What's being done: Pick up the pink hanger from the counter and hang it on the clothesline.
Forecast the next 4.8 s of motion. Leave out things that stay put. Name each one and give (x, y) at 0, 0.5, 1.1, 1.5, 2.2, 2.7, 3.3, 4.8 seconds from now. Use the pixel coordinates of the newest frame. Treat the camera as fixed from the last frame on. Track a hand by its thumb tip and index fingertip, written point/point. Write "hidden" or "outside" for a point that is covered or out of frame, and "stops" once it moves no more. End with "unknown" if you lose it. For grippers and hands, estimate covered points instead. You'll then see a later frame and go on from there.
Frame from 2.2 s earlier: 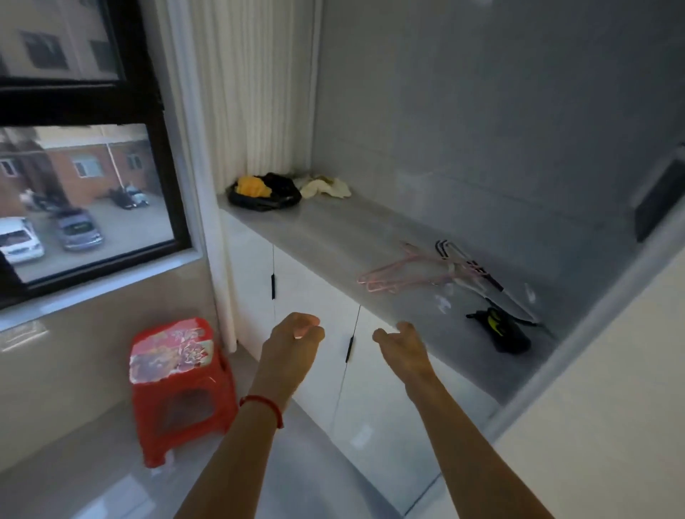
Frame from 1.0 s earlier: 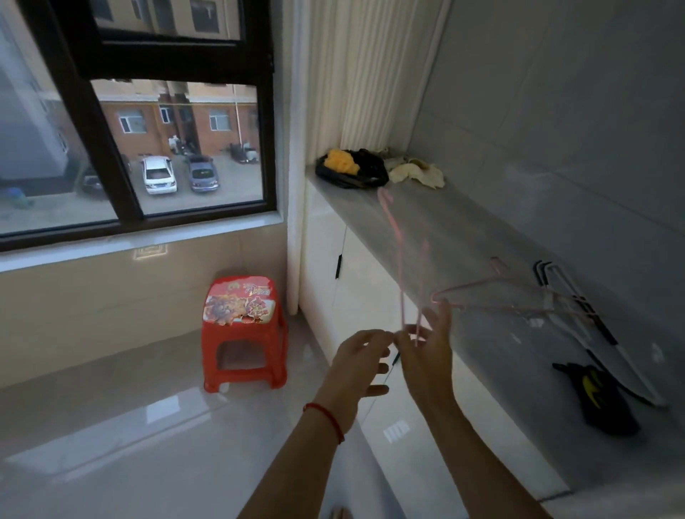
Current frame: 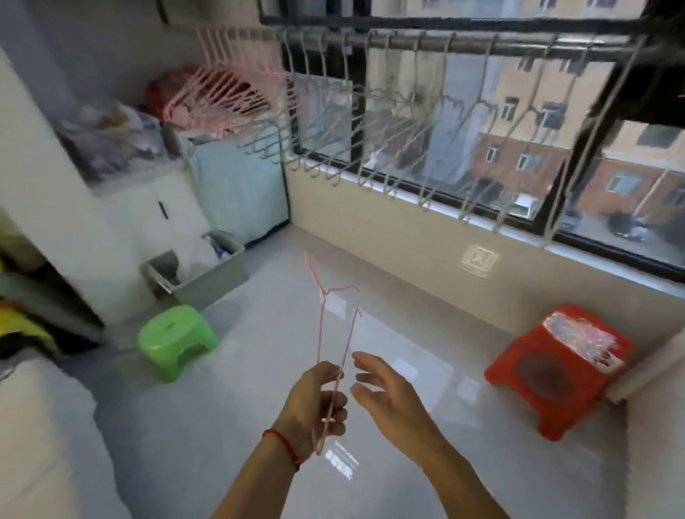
pink hanger: (334, 348) (111, 240) (106, 113) (156, 75) (187, 78) stops
left hand: (339, 373)/(347, 383) (120, 248)/(133, 270) (102, 113)/(114, 136) (145, 64)/(150, 87) (171, 72)/(182, 89) (167, 68)/(177, 62) (368, 221)/(388, 207) outside
right hand: (353, 381)/(352, 354) (112, 256)/(111, 234) (124, 122)/(119, 105) (159, 83)/(151, 68) (174, 88)/(169, 75) (185, 85)/(184, 72) (389, 248)/(411, 240) outside

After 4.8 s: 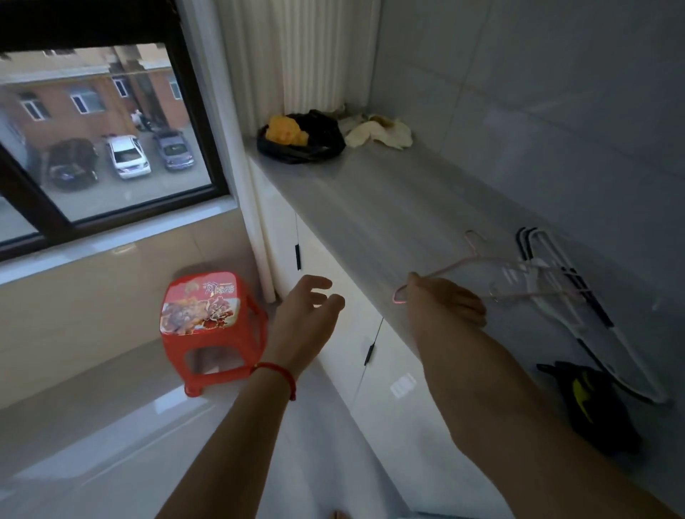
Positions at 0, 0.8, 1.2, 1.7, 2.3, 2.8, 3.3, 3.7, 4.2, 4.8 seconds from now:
pink hanger: (482, 278) (273, 283) outside hidden hidden hidden hidden hidden hidden hidden
left hand: (336, 297)/(332, 282) (277, 360)/(273, 358) outside unknown
right hand: (408, 272)/(455, 300) (267, 353)/(283, 338) outside unknown

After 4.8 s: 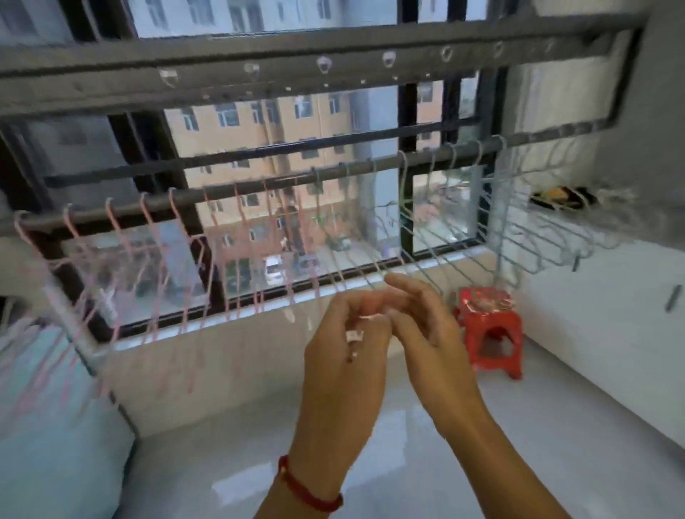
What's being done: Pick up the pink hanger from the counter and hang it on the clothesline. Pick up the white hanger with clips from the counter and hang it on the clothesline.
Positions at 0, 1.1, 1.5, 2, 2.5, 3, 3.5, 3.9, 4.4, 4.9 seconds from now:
left hand: (385, 318)/(399, 307) outside outside outside outside outside outside outside outside outside
right hand: (389, 315)/(383, 280) outside outside outside outside outside outside outside outside outside

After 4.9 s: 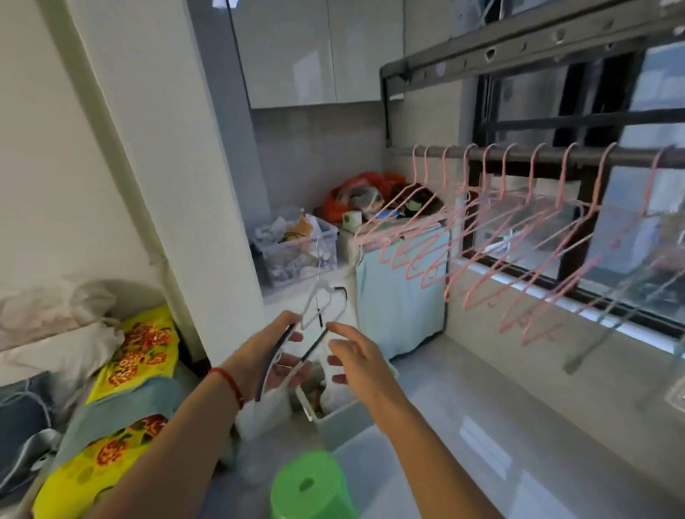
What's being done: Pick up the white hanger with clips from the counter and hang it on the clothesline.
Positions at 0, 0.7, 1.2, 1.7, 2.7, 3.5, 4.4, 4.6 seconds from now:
white hanger with black trim: (305, 326) (352, 189) (378, 194) (389, 202) stops
left hand: (303, 320)/(304, 342) (355, 181)/(357, 198) (376, 186)/(378, 211) (374, 186)/(376, 204) unknown
right hand: (333, 343)/(321, 326) (364, 205)/(357, 196) (373, 215)/(365, 205) (379, 218)/(372, 209) unknown

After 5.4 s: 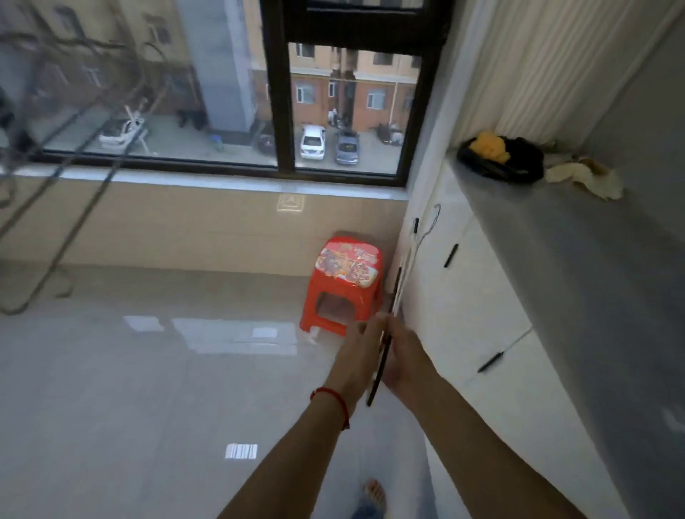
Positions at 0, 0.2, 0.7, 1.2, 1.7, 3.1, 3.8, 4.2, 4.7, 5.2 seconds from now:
white hanger with black trim: (398, 294) (244, 388) outside outside hidden outside outside outside stops
left hand: (388, 312)/(389, 330) (209, 410)/(254, 432) outside outside unknown
right hand: (370, 317)/(361, 329) (212, 404)/(211, 446) outside outside unknown

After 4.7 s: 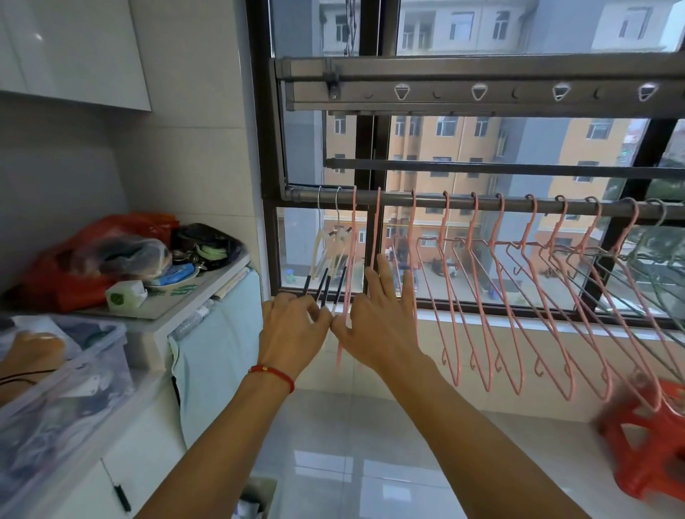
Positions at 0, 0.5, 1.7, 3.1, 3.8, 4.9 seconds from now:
left hand: (324, 305)/(319, 318) (324, 308)/(320, 323) (357, 307)/(333, 297) outside outside/(660, 379) (670, 411)/(644, 378)
right hand: (330, 309)/(348, 310) (338, 310)/(343, 325) (378, 327)/(384, 304) outside (658, 330)/(666, 331) (682, 342)/outside

